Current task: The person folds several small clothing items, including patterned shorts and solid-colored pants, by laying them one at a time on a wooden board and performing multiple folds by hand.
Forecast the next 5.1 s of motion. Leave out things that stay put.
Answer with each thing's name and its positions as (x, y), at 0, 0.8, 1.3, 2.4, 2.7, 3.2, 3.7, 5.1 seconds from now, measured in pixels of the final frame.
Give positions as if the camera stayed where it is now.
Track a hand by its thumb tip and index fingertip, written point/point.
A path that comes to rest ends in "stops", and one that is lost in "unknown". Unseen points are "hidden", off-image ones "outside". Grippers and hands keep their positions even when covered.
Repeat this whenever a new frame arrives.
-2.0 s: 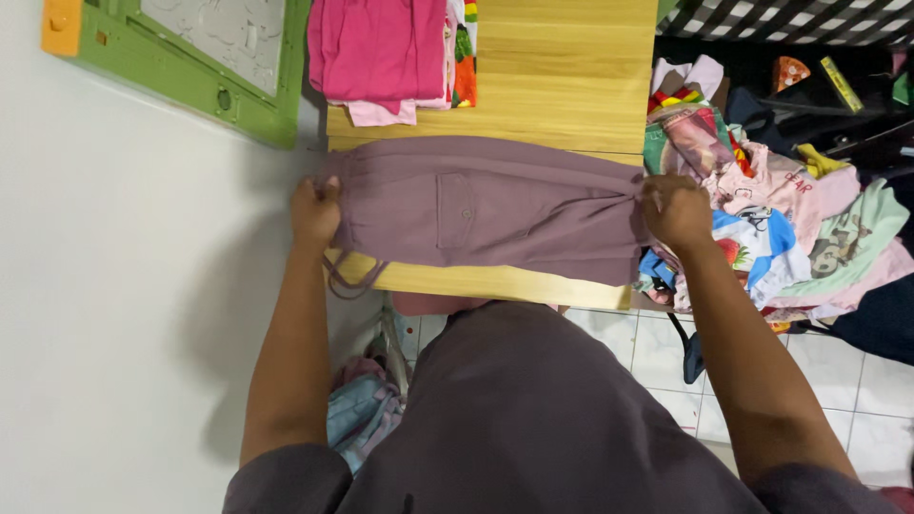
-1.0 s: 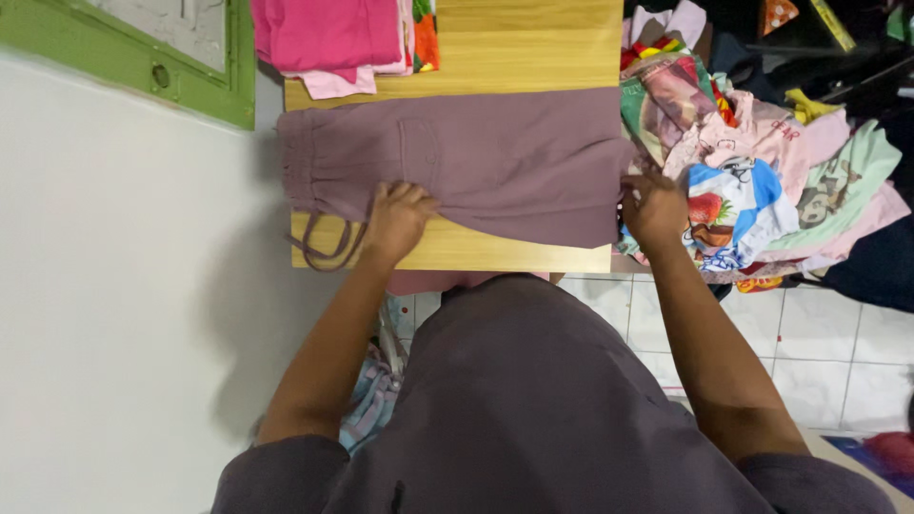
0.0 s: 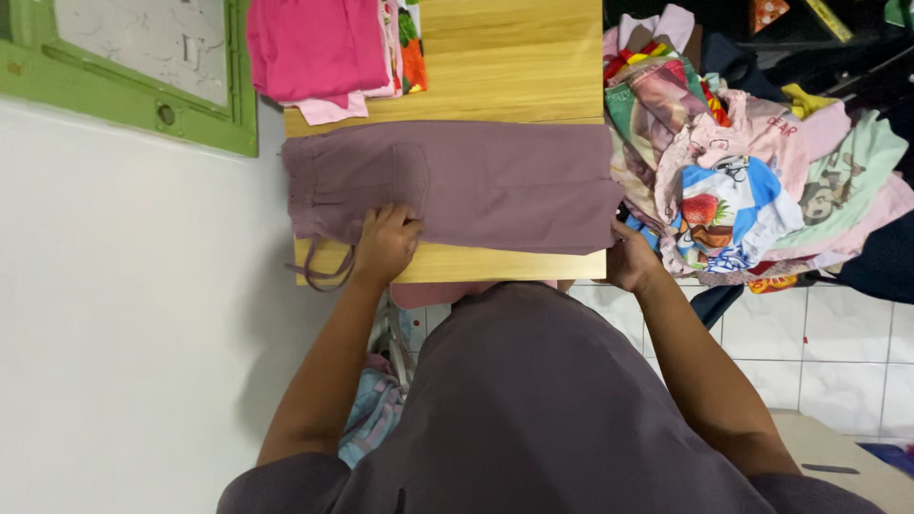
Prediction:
mauve drawstring pants: (454, 183) (461, 182) (453, 179) (440, 182) (435, 184) (435, 183) (437, 183) (410, 197)
left hand: (413, 238)/(421, 226) (466, 250)/(471, 219) (518, 253)/(529, 227) (477, 204)/(453, 175) (474, 203)/(473, 181) (455, 206)/(455, 192) (467, 216)/(457, 187) (368, 195)/(343, 184)
right hand: (610, 218)/(583, 231) (649, 219)/(625, 228) (622, 196)/(605, 192) (530, 247)/(530, 201) (500, 233)/(508, 195) (524, 218)/(527, 195) (555, 185)/(552, 188) (429, 255)/(422, 207)

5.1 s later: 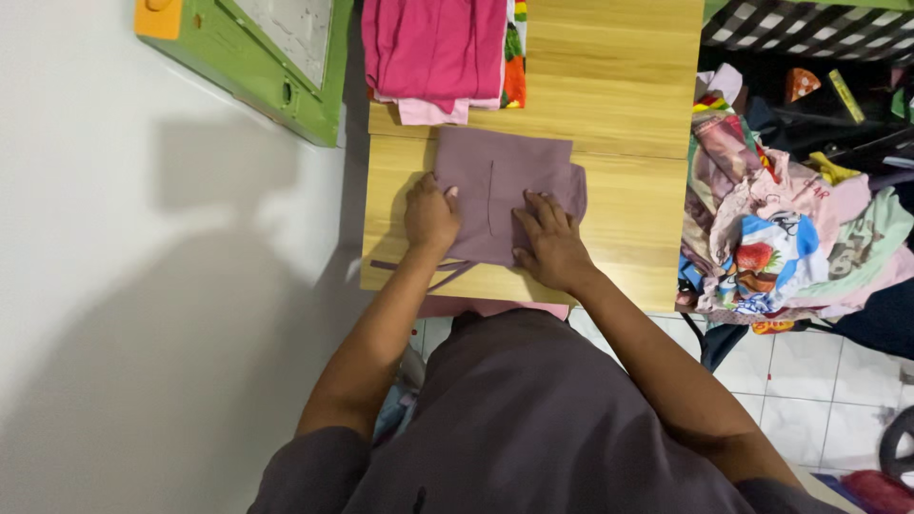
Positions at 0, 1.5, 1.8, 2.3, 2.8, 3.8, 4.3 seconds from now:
mauve drawstring pants: (503, 197) (498, 198) (516, 192) (535, 213) (532, 205) (538, 219) (533, 210)
left hand: (454, 187)/(430, 172) (482, 196)/(473, 191) (512, 168)/(498, 157) (511, 223)/(494, 204) (548, 235)/(537, 229) (540, 175)/(546, 183) (492, 199)/(449, 188)
right hand: (515, 258)/(516, 209) (519, 271)/(535, 194) (524, 243)/(518, 206) (563, 251)/(560, 256) (573, 231)/(555, 206) (586, 181)/(591, 172) (573, 217)/(580, 211)

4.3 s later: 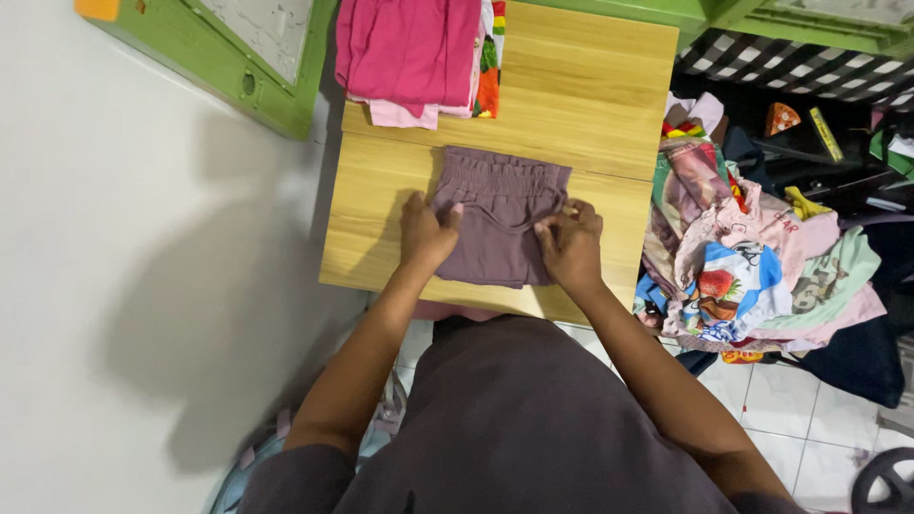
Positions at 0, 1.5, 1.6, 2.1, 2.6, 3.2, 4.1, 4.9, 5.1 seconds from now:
mauve drawstring pants: (497, 218) outside (384, 9) (389, 8) outside (446, 3) stops
blue and white patterned shorts: (738, 286) (738, 286) (738, 286) (738, 286) (738, 286) (738, 286) (721, 282) (741, 253) (686, 250)
left hand: (460, 205)/(420, 192) outside outside (359, 13)/outside (406, 34)/outside (520, 198)/(515, 159) (660, 305)/(676, 276) (735, 246)/(735, 250) (726, 207)/(738, 211)
right hand: (537, 227)/(544, 222) outside (427, 1)/outside (440, 27)/(470, 4) (408, 45)/(419, 12) (537, 205)/(557, 168) (733, 308)/(738, 294) (812, 294)/(840, 261) (819, 290)/(840, 264)

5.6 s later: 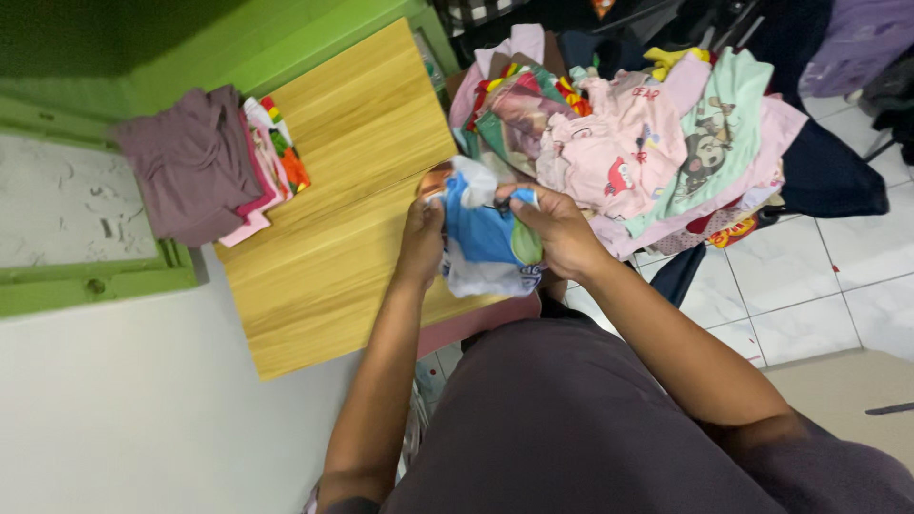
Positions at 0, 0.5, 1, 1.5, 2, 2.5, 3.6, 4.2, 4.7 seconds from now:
blue and white patterned shorts: (483, 228) (450, 201) (443, 182) (434, 224) (408, 228) (384, 205) (372, 166) (385, 133) (363, 131)
left hand: (436, 194)/(443, 180) (428, 233)/(415, 211) (437, 239)/(397, 199) (351, 187)/(329, 171) (343, 220)/(316, 177) (260, 216)/(285, 204) (257, 166)/(246, 164) (258, 97)/(248, 73) (313, 222)/(325, 213)
right hand: (513, 204)/(498, 198) (450, 176)/(438, 165) (440, 139)/(425, 125) (428, 155)/(431, 140) (411, 180)/(407, 164) (436, 156)/(393, 165) (386, 137)/(377, 117) (373, 68)/(363, 26) (433, 174)/(420, 171)

